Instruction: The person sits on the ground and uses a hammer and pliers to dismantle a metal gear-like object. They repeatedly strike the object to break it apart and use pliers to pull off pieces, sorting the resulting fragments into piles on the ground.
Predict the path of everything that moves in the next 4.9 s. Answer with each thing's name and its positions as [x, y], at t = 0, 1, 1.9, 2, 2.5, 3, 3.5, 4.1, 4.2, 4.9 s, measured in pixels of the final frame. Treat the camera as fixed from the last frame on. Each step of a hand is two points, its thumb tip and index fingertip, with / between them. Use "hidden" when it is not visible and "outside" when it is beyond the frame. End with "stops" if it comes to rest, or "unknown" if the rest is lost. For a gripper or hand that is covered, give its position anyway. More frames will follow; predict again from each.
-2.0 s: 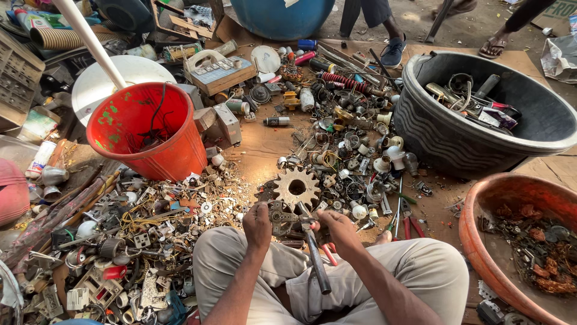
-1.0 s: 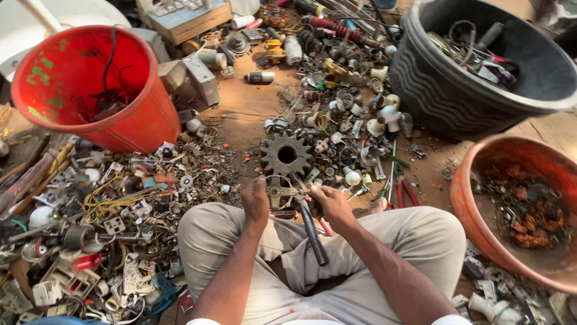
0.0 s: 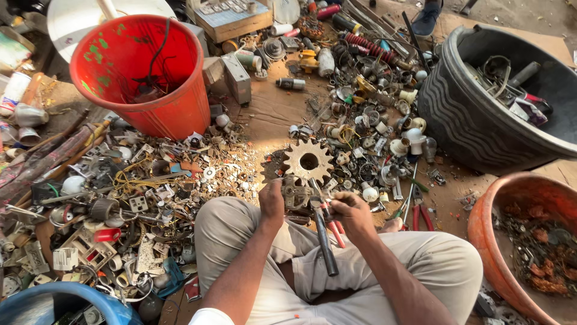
red-handled pliers: [325, 210] [329, 211] [329, 211] [329, 211] [329, 211] [330, 207] [331, 203] [358, 185] [360, 185] [359, 179]
cream lamp socket housing: [333, 132] [333, 132] [333, 132] [341, 135] [338, 158] [312, 172] [296, 164] [295, 160] [298, 161] [320, 185]
left hand: [277, 180]/[285, 188] [278, 163]/[279, 158] [278, 154]/[280, 165] [278, 154]/[280, 165] [301, 155]/[306, 154] [312, 179]/[317, 160] [298, 170]/[293, 155] [300, 169]/[286, 146] [302, 169]/[289, 144] [313, 168]/[313, 183]
right hand: [336, 202]/[336, 197] [391, 181]/[389, 169] [343, 138]/[352, 121] [340, 139]/[349, 122] [354, 155]/[338, 155] [316, 177]/[312, 173] [326, 213]/[337, 208] [363, 189]/[367, 189] [365, 189]/[369, 190] [320, 180]/[318, 178]

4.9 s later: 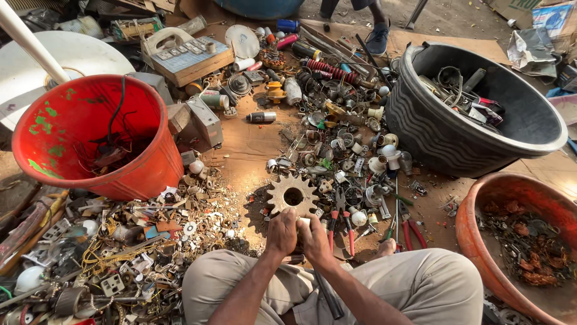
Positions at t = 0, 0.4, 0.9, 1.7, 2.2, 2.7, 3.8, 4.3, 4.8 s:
right hand: [301, 222]/[299, 218] [308, 219]/[306, 222] [298, 231]/[301, 218] [301, 228]/[303, 220] [302, 227]/[305, 219] [299, 233]/[304, 223] [297, 237]/[303, 225] [296, 225]/[301, 222] [293, 230]/[296, 224]

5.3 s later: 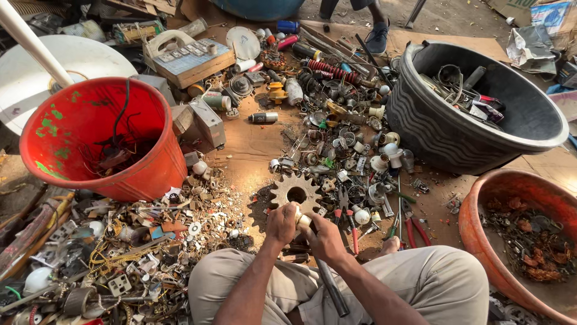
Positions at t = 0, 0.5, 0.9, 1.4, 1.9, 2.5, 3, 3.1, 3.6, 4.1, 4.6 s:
cream lamp socket housing: [303, 220] [302, 225] [301, 223] [306, 227] [304, 234] [315, 264] [334, 254] [330, 248] [326, 249] [321, 258] [317, 262]
left hand: [292, 203]/[297, 213] [293, 205]/[293, 220] [289, 204]/[292, 219] [302, 213]/[299, 221] [290, 216]/[293, 224] [308, 239]/[313, 246] [336, 253]/[331, 252] [332, 250]/[330, 251] [306, 231]/[312, 247] [307, 233]/[315, 245] [308, 237]/[322, 244]
right hand: [301, 228]/[304, 216] [303, 223]/[303, 221] [300, 229]/[307, 223] [307, 230]/[310, 231] [299, 230]/[296, 227] [326, 282]/[326, 278] [338, 238]/[331, 256] [337, 238]/[333, 254] [343, 236]/[333, 245] [331, 274]/[327, 264] [322, 279]/[325, 257]

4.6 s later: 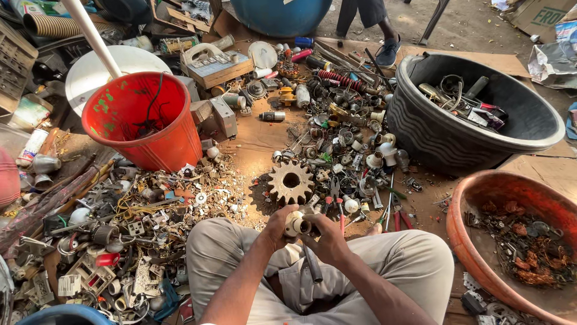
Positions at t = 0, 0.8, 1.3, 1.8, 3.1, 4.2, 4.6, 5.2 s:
hammer with a dark metal handle: [309, 255] [309, 255] [309, 255] [309, 255] [309, 255] [309, 255] [309, 240] [304, 184]
cream lamp socket housing: [298, 225] [304, 218] [304, 218] [321, 215] [322, 212] hidden hidden [188, 233]
socket core with yellow wire: hidden hidden hidden [294, 213] [264, 201] [254, 188] [271, 190] [276, 183]
left hand: [295, 205]/[307, 213] [292, 202]/[290, 210] [290, 199]/[290, 219] [283, 194]/[284, 215] [266, 194]/[271, 197] [256, 193]/[255, 184] [268, 185]/[268, 185] [267, 182]/[268, 182]
right hand: [300, 237]/[304, 217] [304, 230]/[309, 208] [302, 227]/[307, 217] [320, 220]/[318, 215] [322, 220]/[321, 199] [274, 187]/[272, 176] [303, 240]/[312, 238] [297, 196]/[303, 184]

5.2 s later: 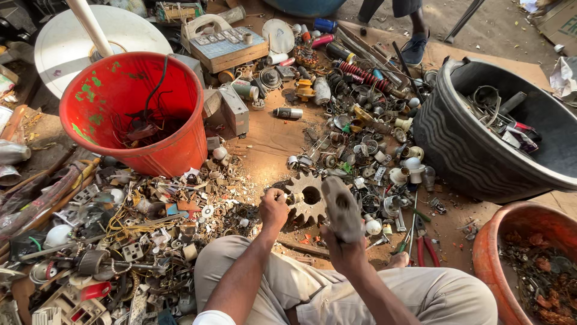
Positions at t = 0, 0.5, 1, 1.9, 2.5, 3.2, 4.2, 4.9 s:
hammer with a dark metal handle: [343, 226] [330, 210] [325, 202] [317, 211] [329, 216] [335, 235] [363, 285] [363, 285]
socket core with yellow wire: [292, 198] [282, 196] [284, 199] [287, 198] [285, 193] [289, 196] [307, 226] [314, 243]
left hand: [281, 196]/[283, 196] [278, 196]/[282, 195] [279, 197]/[282, 197] [282, 199]/[285, 197] [280, 193]/[284, 194] [289, 191]/[294, 189] [305, 228]/[308, 226] [308, 235]/[313, 229]
right hand: [327, 231]/[335, 216] [322, 225]/[328, 223] [320, 215]/[325, 213] [314, 221]/[321, 218] [323, 224]/[327, 225] [325, 232]/[326, 239] [322, 243]/[327, 228] [315, 242]/[315, 242]

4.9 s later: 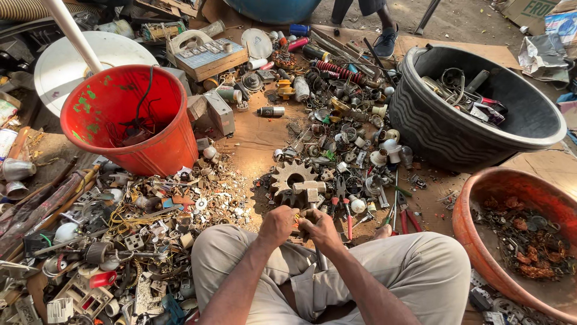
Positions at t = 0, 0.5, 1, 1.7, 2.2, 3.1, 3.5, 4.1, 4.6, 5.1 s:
red-handled pliers: [341, 200] [341, 200] [341, 200] [337, 204] [347, 189] [287, 242] [289, 241] [291, 241] [294, 234] [289, 234]
socket core with yellow wire: [298, 219] [299, 217] [297, 220] [282, 217] [281, 216] [273, 208] [274, 206] [274, 205] [278, 218] [273, 215]
left hand: [293, 213]/[296, 207] [299, 215]/[304, 215] [294, 220]/[299, 219] [278, 212]/[277, 211] [278, 210]/[277, 206] [266, 203]/[266, 199] [271, 206]/[270, 201] [270, 206]/[269, 203] [266, 203]/[278, 204] [258, 206]/[270, 206]
right hand: [299, 218]/[300, 219] [300, 217]/[299, 213] [303, 220]/[301, 221] [327, 223]/[339, 215] [336, 212]/[341, 209] [296, 271]/[292, 259] [297, 272]/[293, 261] [297, 270]/[291, 257] [302, 263]/[304, 255] [294, 267]/[290, 258]

